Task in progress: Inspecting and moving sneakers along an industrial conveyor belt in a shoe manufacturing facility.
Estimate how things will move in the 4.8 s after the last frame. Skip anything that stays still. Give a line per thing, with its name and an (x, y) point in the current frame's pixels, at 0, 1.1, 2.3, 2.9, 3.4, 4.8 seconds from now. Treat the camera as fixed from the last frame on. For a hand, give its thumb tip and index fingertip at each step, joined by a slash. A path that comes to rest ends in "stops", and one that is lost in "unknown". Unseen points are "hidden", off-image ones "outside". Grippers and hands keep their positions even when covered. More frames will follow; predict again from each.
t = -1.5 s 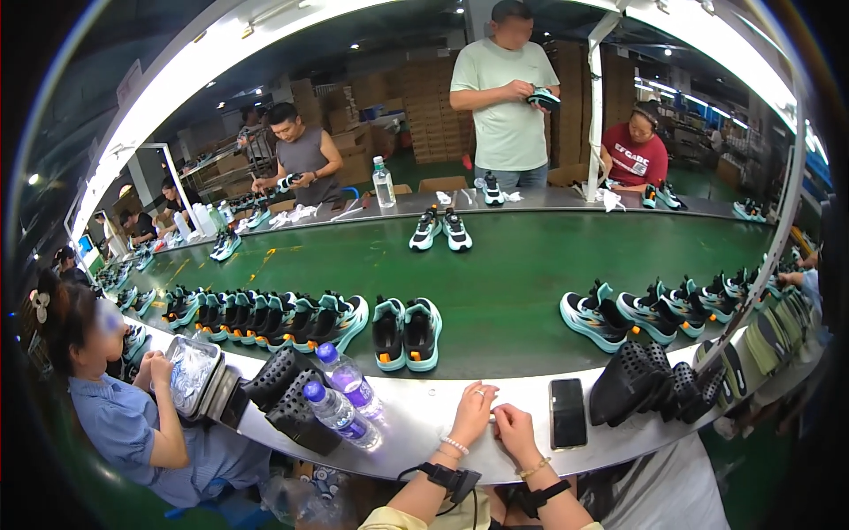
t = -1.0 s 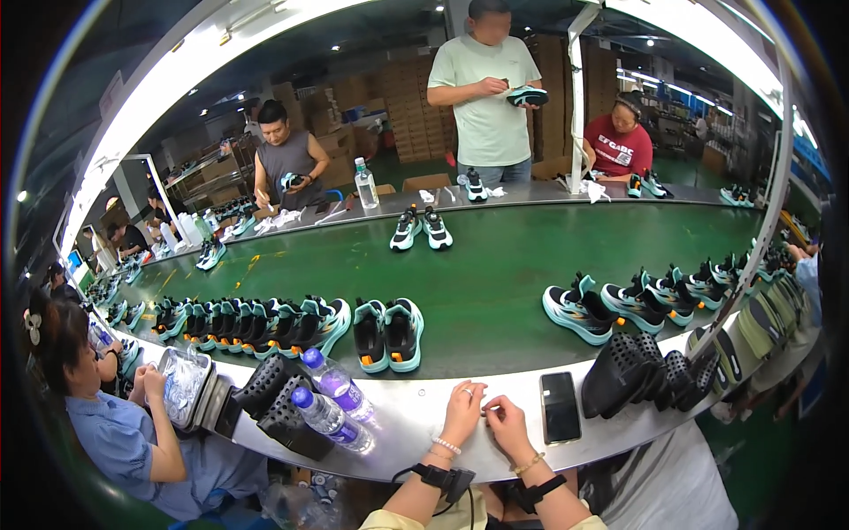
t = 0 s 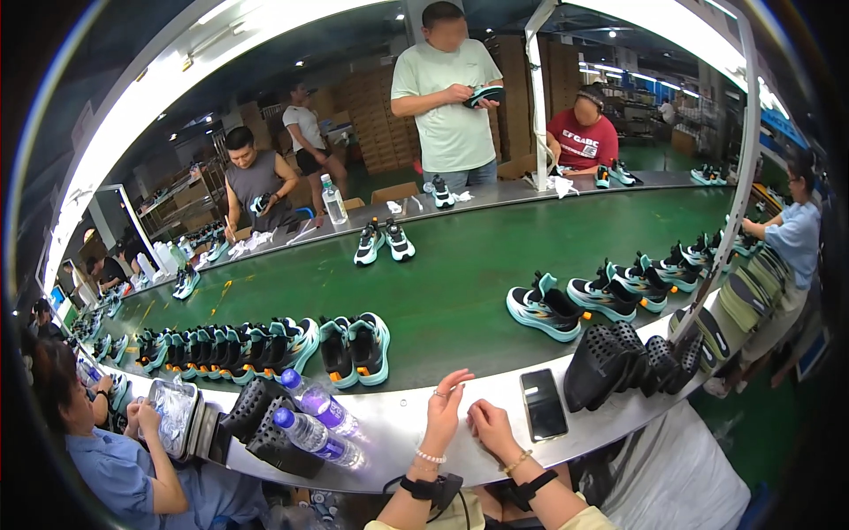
black and mint sneaker: (543, 310) (543, 310) (543, 310) (539, 317) (537, 318) (514, 313)
black perforated insole: hidden hidden (619, 358) (623, 355) (642, 326) hidden
left hand: (461, 386)/(465, 371) outside (556, 328)/(553, 307) (546, 343)/(536, 334) (538, 329)/(524, 321) (517, 303)/(510, 313)
right hand: (473, 408)/(470, 415) (484, 405)/(481, 414) (645, 337)/(666, 336) (625, 357)/(648, 358) (644, 328)/(669, 334) (513, 317)/(513, 324)

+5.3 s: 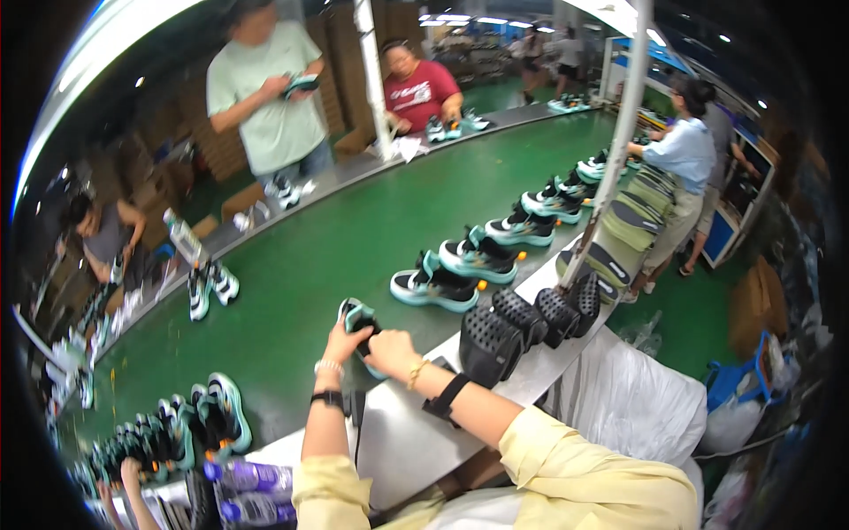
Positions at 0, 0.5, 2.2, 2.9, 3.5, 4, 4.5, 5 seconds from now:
black and mint sneaker: (361, 331) (369, 329) (324, 347) stops
black and mint sneaker: (434, 286) (434, 286) (392, 318) (386, 314) (382, 327) (360, 333) (350, 333) (350, 333)
left hand: (374, 328)/(359, 310) (376, 332)/(360, 315) (408, 348)/(400, 338) (397, 356)/(388, 347) (392, 368)/(382, 356) (373, 363)/(356, 346) (495, 267)/(482, 240) (514, 257)/(514, 220)
right hand: (371, 353)/(381, 348) (380, 379)/(387, 366) (535, 285)/(545, 258) (389, 328)/(392, 315) (374, 326)/(377, 322) (439, 342)/(440, 322) (517, 335)/(523, 324) (525, 339)/(529, 328)

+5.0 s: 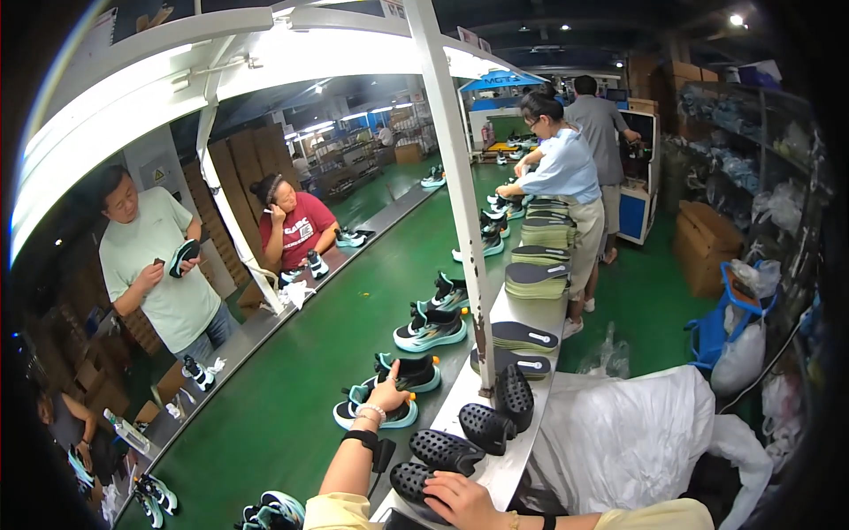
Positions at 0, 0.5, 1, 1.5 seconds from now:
black and mint sneaker: (371, 411) (339, 432) (311, 498) (300, 524)
black and mint sneaker: (406, 374) (376, 434) (339, 482) (324, 503)
left hand: (408, 395)/(394, 358) (393, 431)/(370, 430) (364, 485)/(344, 479) outside
right hand: (431, 501)/(430, 490) (430, 494)/(431, 484) (440, 473)/(441, 456) (443, 472)/(457, 447)

